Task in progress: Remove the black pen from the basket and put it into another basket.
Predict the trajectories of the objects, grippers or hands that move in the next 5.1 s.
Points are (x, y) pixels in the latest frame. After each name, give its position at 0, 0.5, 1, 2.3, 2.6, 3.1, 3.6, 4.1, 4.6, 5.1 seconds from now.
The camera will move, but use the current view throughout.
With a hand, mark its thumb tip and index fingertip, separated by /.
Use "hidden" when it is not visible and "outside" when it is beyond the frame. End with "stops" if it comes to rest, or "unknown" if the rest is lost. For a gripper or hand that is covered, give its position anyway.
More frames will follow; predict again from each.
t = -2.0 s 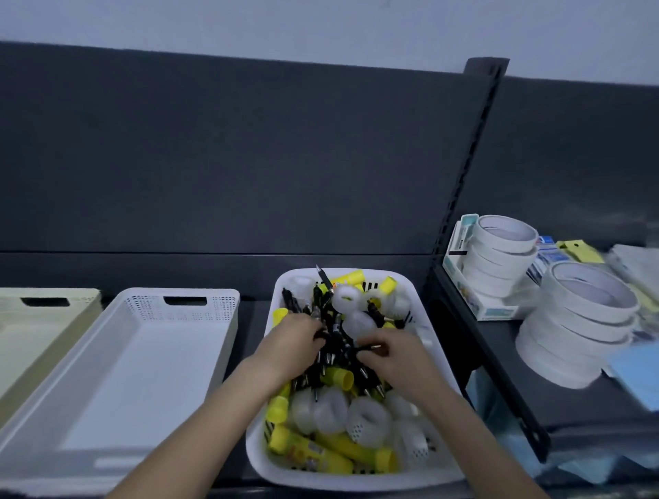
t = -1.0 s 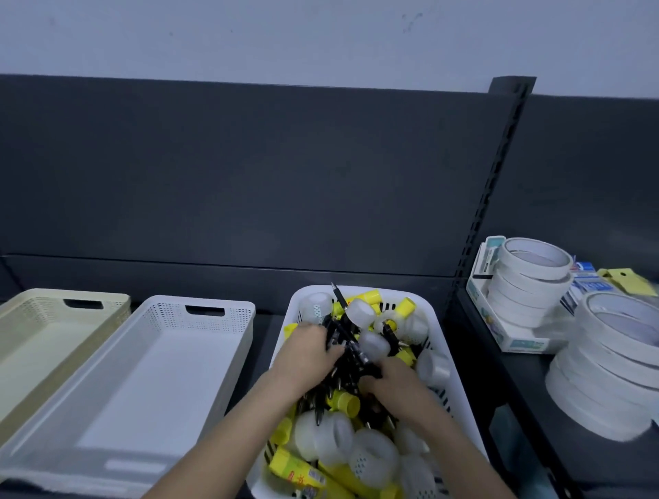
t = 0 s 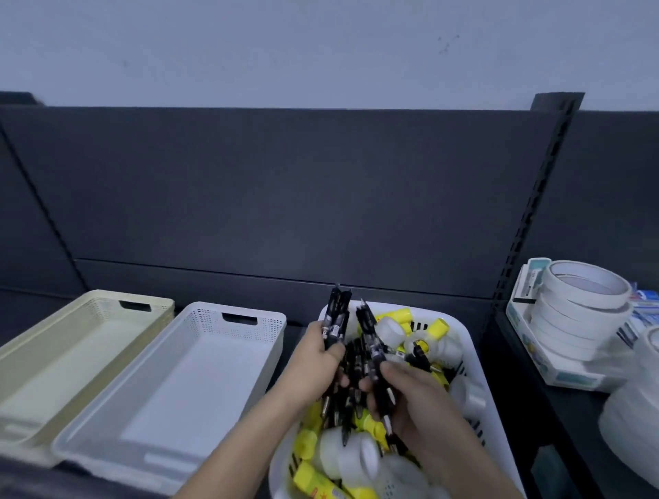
bunch of black pens: (334, 334) (76, 309) (85, 318) (96, 335) stops
bunch of black pens: (376, 360) (167, 329) (106, 329) (107, 353) stops
bunch of black pens: hidden hidden hidden (344, 385) (358, 379) (347, 360) (352, 368) (337, 351) (263, 336) (33, 337)
small bunch of black pens: hidden hidden hidden hidden hidden (361, 367) (366, 367) (400, 367) (345, 356) (96, 325)
left hand: (341, 336)/(342, 324) (79, 325)/(84, 307) (69, 341)/(78, 333) (330, 369)/(329, 375) (365, 369)/(345, 375) (346, 373)/(350, 362) (368, 370)/(350, 349) (342, 361)/(346, 352) (267, 352)/(268, 332) (23, 345)/(26, 325)
right hand: (375, 364)/(364, 374) (168, 331)/(155, 341) (106, 338)/(112, 338) (426, 422)/(425, 433) (441, 414)/(438, 407) (352, 369)/(364, 390) (362, 370)/(363, 370) (394, 375)/(391, 366) (337, 368)/(334, 355) (85, 335)/(91, 325)

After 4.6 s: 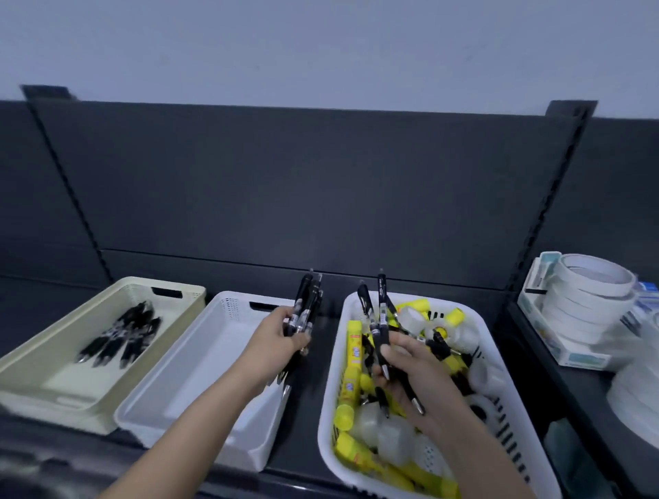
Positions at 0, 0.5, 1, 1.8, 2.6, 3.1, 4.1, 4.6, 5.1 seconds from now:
bunch of black pens: (301, 321) (80, 321) (123, 327) (121, 337) stops
small bunch of black pens: (382, 337) (149, 309) (132, 338) (138, 344) stops
pair of yellow glue sticks: hidden hidden hidden hidden hidden hidden (374, 331) (385, 345) (363, 333)
pair of yellow glue sticks: hidden hidden hidden hidden (428, 380) (423, 389) (413, 355) (433, 363) (425, 366)
left hand: (308, 334)/(308, 316) (74, 328)/(76, 309) (106, 324)/(116, 319) (189, 315)/(208, 295) (371, 370)/(375, 369) (389, 406)/(392, 403) (375, 345)/(363, 322) (379, 363)/(375, 339) (382, 332)/(382, 329)
right hand: (375, 348)/(371, 337) (137, 318)/(140, 309) (128, 337)/(145, 327) (244, 344)/(257, 335) (449, 396)/(441, 397) (434, 379)/(438, 377) (409, 371)/(422, 378) (419, 357)/(421, 361) (412, 372)/(408, 356)

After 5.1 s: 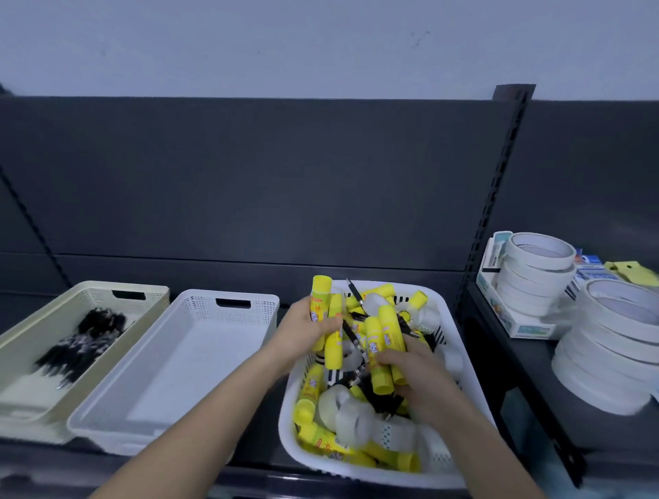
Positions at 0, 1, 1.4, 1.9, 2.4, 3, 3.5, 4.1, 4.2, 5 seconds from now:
pair of yellow glue sticks: (326, 321) (214, 351) (216, 347) (189, 346) stops
pair of yellow glue sticks: (385, 348) (228, 333) (231, 343) stops
pair of yellow glue sticks: hidden hidden hidden (378, 295) (378, 295) (378, 295) (378, 297) (387, 313) (388, 314) (329, 263)
small clear tape roll: hidden hidden hidden hidden (404, 312) (402, 314) (389, 333) stops
left hand: (342, 318)/(342, 315) (200, 316)/(206, 309) (201, 321)/(212, 304) (285, 330)/(294, 308) (355, 323)/(360, 314) (371, 321)/(374, 317) (361, 293)/(366, 290) (374, 312)/(375, 300) (374, 313)/(375, 303) (345, 261)/(331, 266)
right hand: (372, 354)/(368, 339) (217, 334)/(235, 321) (228, 326)/(240, 308) (354, 349)/(362, 332) (414, 331)/(408, 318) (411, 320)/(400, 308) (409, 308)/(403, 306) (405, 312)/(407, 315) (405, 311)/(412, 317) (404, 317)/(405, 319)

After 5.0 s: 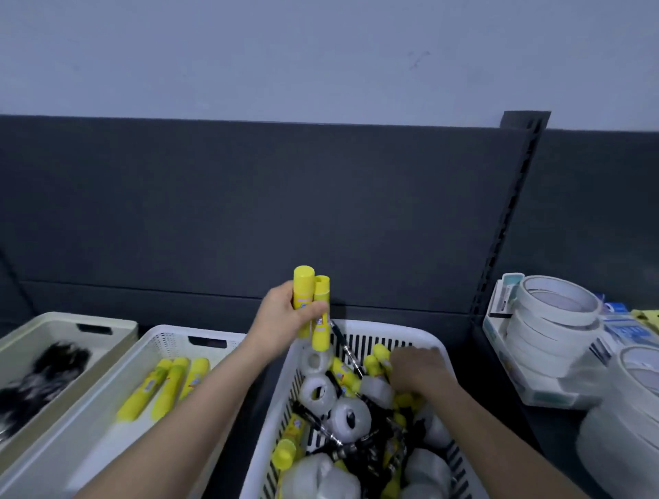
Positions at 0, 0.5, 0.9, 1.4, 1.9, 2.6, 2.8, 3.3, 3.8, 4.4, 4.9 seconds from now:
pair of yellow glue sticks: (311, 306) (229, 370) (139, 358) (164, 373) (157, 372) stops
pair of yellow glue sticks: (383, 358) (368, 352) (240, 346) (203, 377) (214, 390) stops
small clear tape roll: hidden hidden hidden hidden (335, 497) (335, 497) (335, 497) (337, 497) (316, 425) (320, 421) (307, 414)
small clear tape roll: hidden hidden hidden hidden hidden outside outside outside (375, 473) (357, 439) (341, 470)
left hand: (328, 306)/(313, 310) (239, 366)/(228, 374) (160, 349)/(145, 356) (155, 364)/(151, 356) (227, 365)/(231, 366) (330, 404)/(340, 364) (319, 387)/(324, 362) outside/(351, 481) (327, 445)/(338, 409) (310, 423)/(308, 393) (307, 453)/(305, 440)
right hand: (398, 367)/(399, 369) (373, 370)/(379, 372) (233, 359)/(232, 353) (192, 383)/(196, 381) (303, 379)/(309, 367) (390, 394)/(388, 385) (399, 388)/(401, 388) outside/(343, 477) (375, 425)/(386, 412) (376, 435)/(389, 429) outside

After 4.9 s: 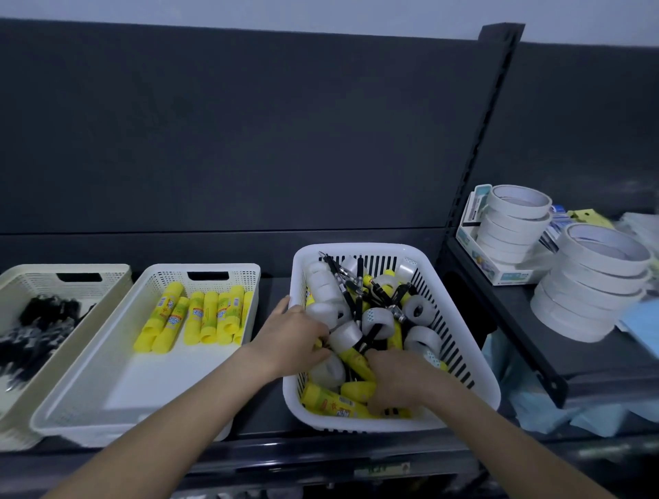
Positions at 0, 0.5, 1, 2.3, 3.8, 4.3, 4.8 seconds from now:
pair of yellow glue sticks: (335, 403) (335, 403) (370, 380) (150, 372) (137, 377) stops
pair of yellow glue sticks: (362, 389) (408, 317) (409, 321) (198, 360) (178, 370) stops
bunch of black pens: hidden hidden (342, 275) (342, 275) (337, 272) (339, 287) (286, 267)
small bunch of black pens: hidden hidden hidden hidden (398, 274) (386, 304) (372, 272)
left hand: (330, 343)/(323, 337) (363, 319)/(363, 320) (360, 406)/(354, 377) (149, 369)/(143, 352) (354, 291)/(340, 293) (343, 296)/(342, 289) (298, 246)/(294, 247)
right hand: (368, 404)/(375, 381) (412, 342)/(419, 336) (410, 342)/(422, 341) (178, 365)/(198, 324) (408, 290)/(410, 295) (382, 310)/(385, 312) (370, 285)/(376, 292)

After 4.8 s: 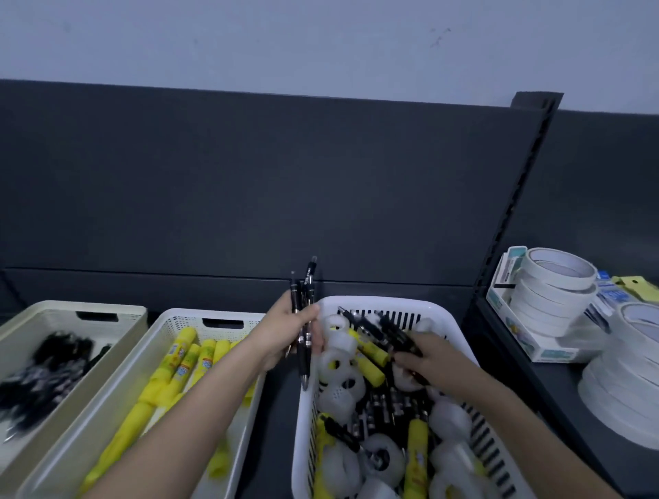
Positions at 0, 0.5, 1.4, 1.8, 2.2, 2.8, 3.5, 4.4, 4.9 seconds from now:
bunch of black pens: (304, 321) (85, 324) (58, 367) stops
small bunch of black pens: (396, 340) (165, 312) (70, 382) stops
yellow glue stick: (368, 368) (368, 368) (368, 368) (368, 368) (377, 375) (376, 369) (389, 333) (179, 354) (179, 349)
pair of yellow glue sticks: (373, 350) (373, 350) (373, 350) (373, 350) (408, 341) (400, 337) (436, 329) (200, 361) (213, 375)
left hand: (318, 306)/(314, 307) (74, 299)/(60, 305) (126, 313)/(129, 315) (303, 324)/(307, 322) (379, 359)/(388, 342) (365, 366)/(382, 337) (397, 334)/(393, 325) (191, 364)/(172, 366) (246, 344)/(250, 337)
right hand: (393, 354)/(400, 363) (176, 331)/(169, 329) (181, 333)/(184, 311) (366, 345)/(367, 326) (402, 392)/(404, 354) (400, 355)/(401, 353) (423, 337)/(419, 324) (205, 357)/(223, 339) (336, 356)/(334, 346)

